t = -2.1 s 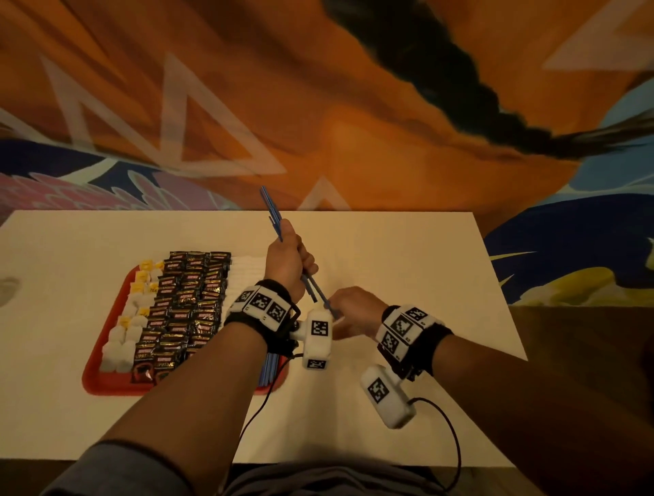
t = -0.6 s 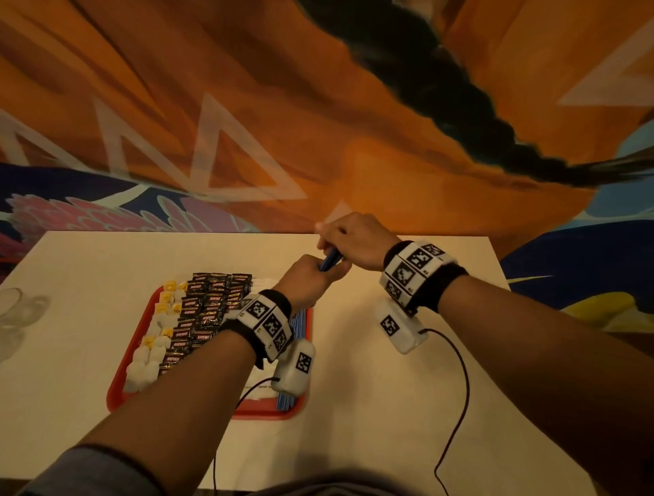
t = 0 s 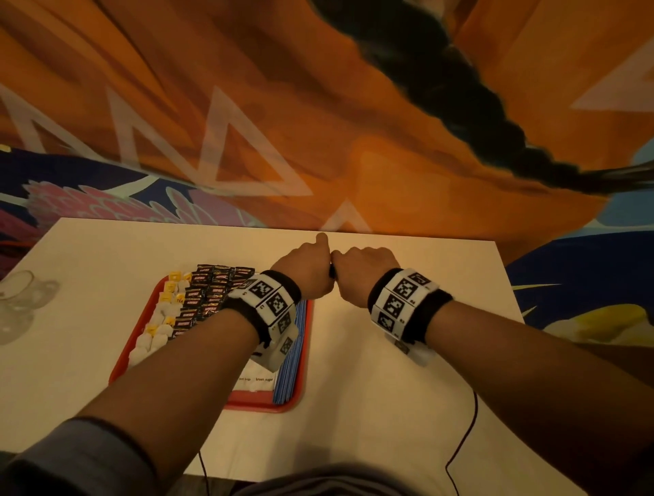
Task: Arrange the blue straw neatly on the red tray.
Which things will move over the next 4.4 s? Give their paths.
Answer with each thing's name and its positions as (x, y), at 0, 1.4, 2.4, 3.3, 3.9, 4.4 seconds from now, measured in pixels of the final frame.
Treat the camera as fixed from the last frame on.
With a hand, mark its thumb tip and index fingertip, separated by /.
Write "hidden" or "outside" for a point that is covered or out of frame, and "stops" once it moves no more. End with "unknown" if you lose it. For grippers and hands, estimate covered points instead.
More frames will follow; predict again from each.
bundle of blue straws: (332, 269) (329, 260) (304, 283) (302, 313) (300, 312) (297, 309)
left hand: (328, 271)/(321, 256) (325, 249)/(327, 256) (290, 266)/(296, 287) (296, 308)/(288, 311) (288, 321)/(291, 316) (284, 373)/(293, 322)
right hand: (340, 271)/(337, 265) (342, 216)/(328, 228) (303, 300)/(309, 312) (304, 334)/(307, 331) (301, 331)/(299, 308) (286, 364)/(295, 324)

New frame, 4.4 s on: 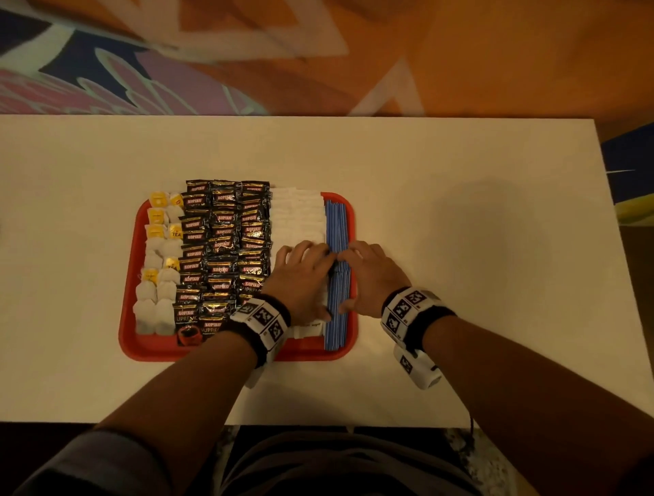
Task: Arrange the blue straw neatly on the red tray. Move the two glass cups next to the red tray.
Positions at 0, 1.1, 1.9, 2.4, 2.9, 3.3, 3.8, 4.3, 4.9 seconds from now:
bundle of blue straws: (336, 234) (333, 150) stops
red tray with sachets: (239, 271) (247, 274) (221, 230) (231, 192) (239, 181) stops
left hand: (334, 317)/(335, 253) (146, 321)/(125, 316) (117, 304)/(114, 300) (139, 261)/(127, 253) (154, 252)/(143, 246) (149, 243)/(140, 242) (110, 287)/(119, 281) outside outside
right hand: (336, 309)/(339, 256) (337, 299)/(361, 281) (310, 264)/(322, 280) (318, 234)/(329, 242) (330, 225)/(341, 229) (335, 233)/(346, 229) (256, 244)/(251, 249) (52, 252)/(40, 257) outside

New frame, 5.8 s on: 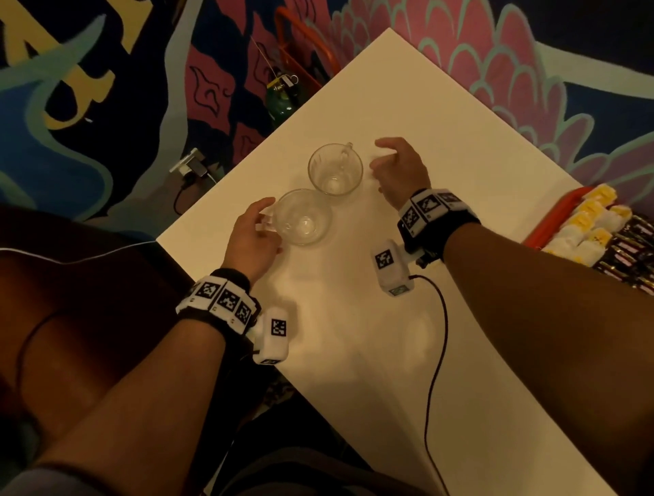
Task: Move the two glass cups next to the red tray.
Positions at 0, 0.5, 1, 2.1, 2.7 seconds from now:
clear glass cup: (301, 216) (303, 221) (306, 224) outside outside
clear glass cup: (335, 170) (338, 177) (358, 193) outside outside
left hand: (276, 234)/(276, 200) (280, 247)/(281, 250) (306, 256)/(318, 263) outside outside
right hand: (380, 167)/(374, 143) (364, 185)/(364, 179) (357, 224)/(351, 234) outside outside

